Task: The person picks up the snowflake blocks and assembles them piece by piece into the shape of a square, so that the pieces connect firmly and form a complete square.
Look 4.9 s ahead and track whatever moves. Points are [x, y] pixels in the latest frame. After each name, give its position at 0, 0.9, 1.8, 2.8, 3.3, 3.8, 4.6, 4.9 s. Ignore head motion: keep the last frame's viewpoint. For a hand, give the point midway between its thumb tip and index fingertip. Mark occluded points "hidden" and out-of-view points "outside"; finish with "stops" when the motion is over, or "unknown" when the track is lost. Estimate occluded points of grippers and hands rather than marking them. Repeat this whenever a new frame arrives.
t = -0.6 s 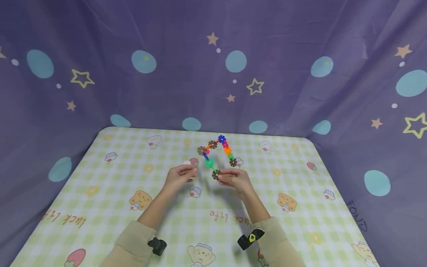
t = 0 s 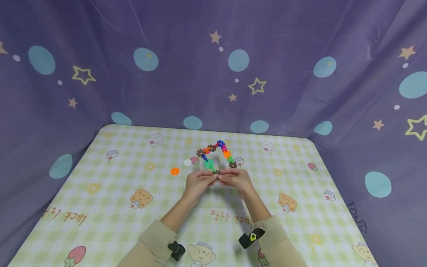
multicolored snowflake block frame: [216, 158] [194, 144] [168, 139] [185, 155] [195, 156] [205, 158] [210, 163] [211, 164]
orange snowflake block: [175, 171] hidden [173, 169] [213, 179] [224, 182] [227, 183] [211, 177] [210, 178]
left hand: [210, 174] [184, 160] [157, 153] [172, 169] [182, 171] [191, 173] [196, 178] [197, 179]
right hand: [215, 174] [211, 173] [169, 179] [206, 180] [219, 183] [222, 182] [209, 176] [208, 178]

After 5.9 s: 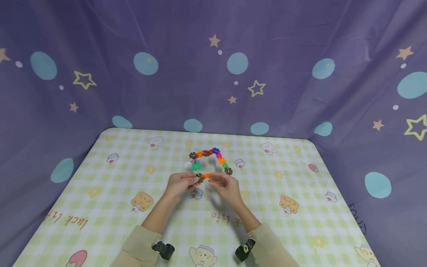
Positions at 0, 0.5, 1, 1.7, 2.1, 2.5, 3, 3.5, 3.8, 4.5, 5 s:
multicolored snowflake block frame: [209, 163] [193, 148] [189, 148] [189, 153] [193, 155] [195, 158] [198, 160] [201, 164] [202, 165] [205, 166] [200, 157]
orange snowflake block: [206, 176] [191, 161] [187, 159] [187, 164] [191, 167] [193, 169] [196, 172] [198, 174] [200, 175] [203, 179] [198, 169]
white snowflake block: [187, 165] [187, 165] hidden hidden hidden [223, 184] [220, 187] [212, 179] [210, 175] [209, 178] [205, 168]
left hand: [193, 177] [178, 163] [173, 161] [174, 166] [177, 169] [179, 171] [182, 175] [185, 176] [186, 177] [190, 178] [185, 170]
right hand: [204, 180] [190, 178] [181, 172] [202, 183] [214, 184] [216, 185] [214, 185] [208, 177] [206, 172] [204, 174] [211, 161]

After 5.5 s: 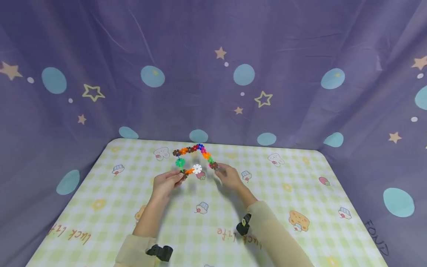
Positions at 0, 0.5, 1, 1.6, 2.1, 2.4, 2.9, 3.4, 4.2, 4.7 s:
multicolored snowflake block frame: [193, 159] [193, 160] [195, 166] [200, 169] [204, 172] [205, 173] [208, 175] [209, 176] [213, 177] [215, 176]
orange snowflake block: [190, 171] [189, 172] [191, 179] [195, 180] [199, 182] [201, 184] [204, 186] [205, 188] [208, 190] [210, 189]
white snowflake block: [197, 169] [196, 170] [198, 176] [203, 178] [206, 181] [208, 183] [212, 186] [213, 187] [216, 190] [217, 187]
pink snowflake block: [217, 172] [221, 180] [225, 187] [231, 199] [230, 201] [226, 195] [223, 189] stops
left hand: [177, 173] [176, 174] [177, 179] [182, 181] [186, 183] [187, 185] [190, 188] [192, 188] [195, 189] [197, 188]
right hand: [212, 167] [209, 179] [219, 195] [225, 198] [224, 200] [221, 195] [218, 188] [218, 187] [218, 188] [221, 185]

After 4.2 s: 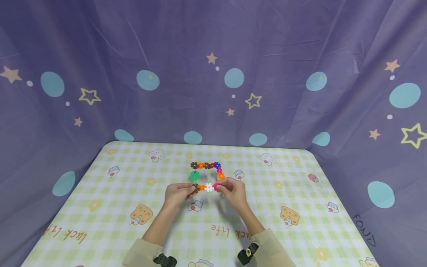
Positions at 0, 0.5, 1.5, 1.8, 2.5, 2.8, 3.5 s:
multicolored snowflake block frame: [207, 175] [208, 174] [207, 172] [207, 173] [209, 173] [212, 174] [210, 186]
orange snowflake block: [202, 188] [204, 187] [200, 183] [201, 182] [203, 184] [206, 188] [205, 199]
white snowflake block: [209, 188] [211, 185] [208, 182] [208, 182] [211, 184] [212, 187] [211, 199]
pink snowflake block: [218, 186] [218, 183] [215, 181] [216, 181] [218, 183] [219, 187] [218, 199]
left hand: [190, 187] [192, 186] [188, 183] [188, 183] [190, 183] [193, 186] [193, 196]
right hand: [211, 185] [214, 182] [221, 180] [219, 180] [219, 181] [220, 184] [221, 197]

